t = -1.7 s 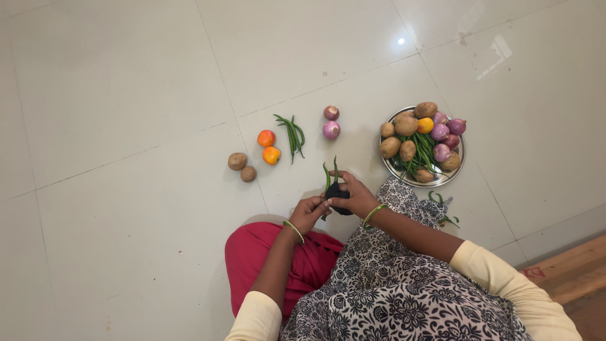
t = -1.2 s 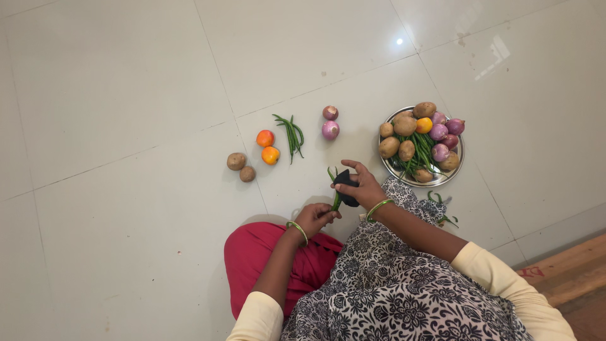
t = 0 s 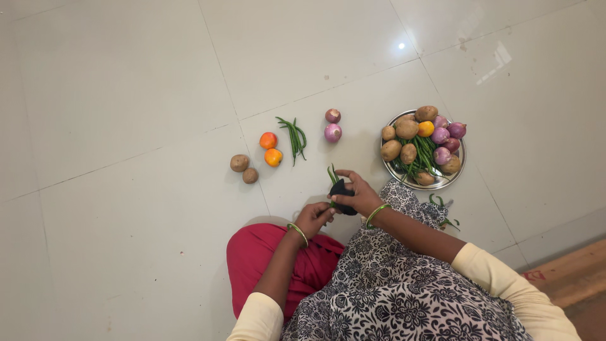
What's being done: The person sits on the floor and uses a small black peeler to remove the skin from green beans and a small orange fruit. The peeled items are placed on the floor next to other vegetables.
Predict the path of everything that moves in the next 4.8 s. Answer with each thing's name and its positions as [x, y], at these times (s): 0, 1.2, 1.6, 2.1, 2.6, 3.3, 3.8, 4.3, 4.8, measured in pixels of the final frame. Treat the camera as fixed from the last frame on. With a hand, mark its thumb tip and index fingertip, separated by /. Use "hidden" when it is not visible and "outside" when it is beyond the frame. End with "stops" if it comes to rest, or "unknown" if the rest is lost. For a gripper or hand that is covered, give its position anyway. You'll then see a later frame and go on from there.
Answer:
small black peeler: [342, 196] [341, 199] [349, 187] [340, 199] [353, 185] [344, 193] [354, 185] [345, 198] [354, 184]
right hand: [334, 199]/[337, 175] [332, 203]/[334, 175] [341, 187]/[348, 161] [331, 201]/[335, 173] [345, 182]/[357, 158] [336, 195]/[345, 166] [346, 182]/[359, 161] [334, 201]/[342, 170] [345, 182]/[359, 159]

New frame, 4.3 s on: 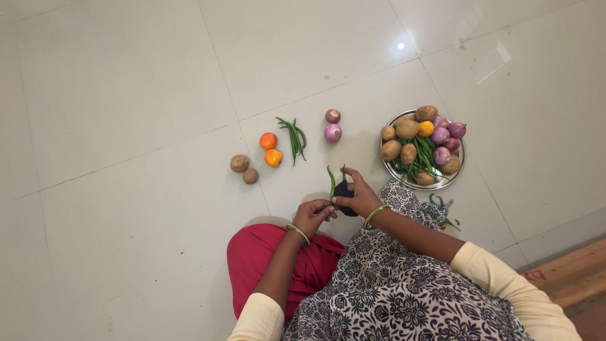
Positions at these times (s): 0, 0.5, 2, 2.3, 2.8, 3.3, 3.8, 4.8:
small black peeler: [345, 198] [354, 184] [350, 187] [356, 181] [345, 198] [356, 183] [343, 195] [338, 199]
right hand: [334, 201]/[342, 170] [345, 182]/[359, 159] [341, 189]/[352, 161] [347, 179]/[362, 155] [335, 202]/[342, 169] [347, 181]/[362, 159] [334, 198]/[341, 167] [330, 204]/[336, 170]

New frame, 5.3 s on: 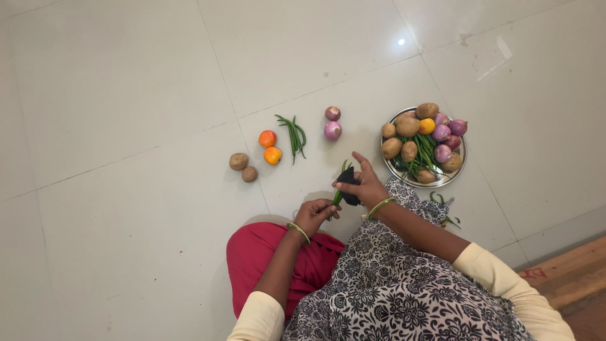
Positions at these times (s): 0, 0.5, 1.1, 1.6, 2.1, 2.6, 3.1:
small bunch of green bean pods: [339, 192] [344, 196] [337, 179] [347, 195] [338, 190] [339, 187] [341, 195]
small black peeler: [348, 186] [356, 182] [340, 200] [358, 181] [346, 190] [346, 193] [356, 185]
right hand: [339, 187]/[355, 156] [347, 177]/[362, 153] [332, 204]/[337, 169] [349, 174]/[362, 151] [336, 191]/[344, 160] [336, 194]/[346, 162] [346, 176]/[355, 156]

